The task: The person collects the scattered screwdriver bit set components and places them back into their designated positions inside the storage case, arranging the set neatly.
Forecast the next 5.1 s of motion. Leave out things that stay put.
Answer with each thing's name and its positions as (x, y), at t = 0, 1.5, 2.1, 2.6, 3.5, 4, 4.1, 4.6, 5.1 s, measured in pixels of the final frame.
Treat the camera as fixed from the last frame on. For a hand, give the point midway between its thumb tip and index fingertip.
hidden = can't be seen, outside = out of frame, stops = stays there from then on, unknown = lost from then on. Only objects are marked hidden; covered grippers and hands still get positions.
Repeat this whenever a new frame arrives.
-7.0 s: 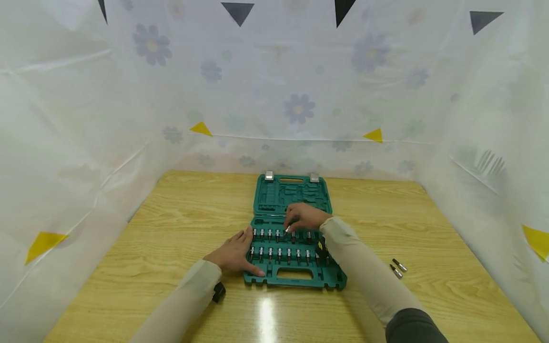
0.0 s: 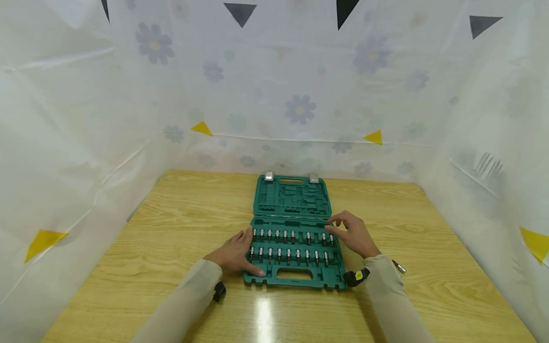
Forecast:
right hand: (328, 225) (391, 244) (406, 259) (403, 267) (403, 268) (405, 266) (404, 266) (405, 265) (401, 260)

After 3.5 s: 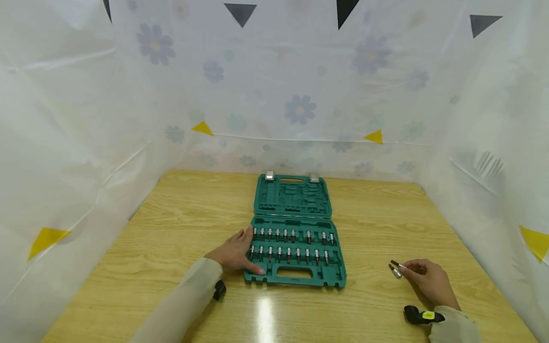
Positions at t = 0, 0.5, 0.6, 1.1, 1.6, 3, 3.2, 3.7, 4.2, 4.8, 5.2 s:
silver socket with black bit: (397, 265) (399, 264) (399, 264) (399, 262) (394, 259) (357, 237) (352, 234) (340, 231) (332, 227) (324, 226) (318, 226)
right hand: (403, 267) (404, 265) (404, 265) (405, 263) (400, 259) (362, 238) (357, 236) (344, 231) (333, 229) (325, 227) (318, 226)

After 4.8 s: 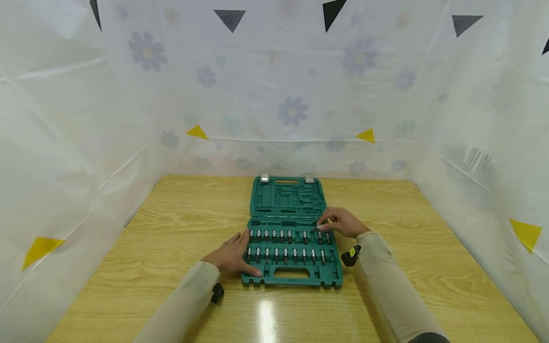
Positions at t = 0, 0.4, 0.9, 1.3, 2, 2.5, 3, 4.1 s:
silver socket with black bit: (320, 226) (314, 225) (305, 228) (301, 230) (298, 233) stops
right hand: (321, 226) (314, 226) (306, 229) (302, 232) (299, 235) stops

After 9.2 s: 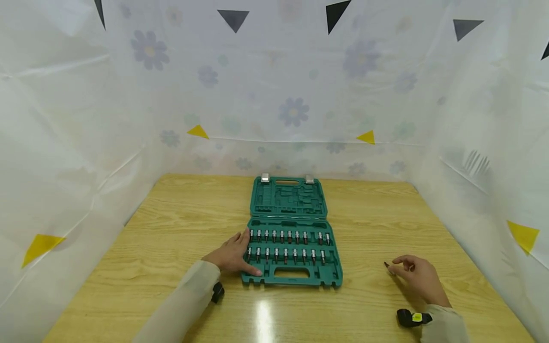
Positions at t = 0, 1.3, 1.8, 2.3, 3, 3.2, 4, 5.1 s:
silver socket with black bit: (389, 268) (391, 268) (391, 269) (385, 265) (360, 247) (354, 244) (333, 234) (321, 232)
right hand: (392, 265) (393, 270) (394, 270) (387, 265) (364, 248) (357, 244) (335, 232) (321, 233)

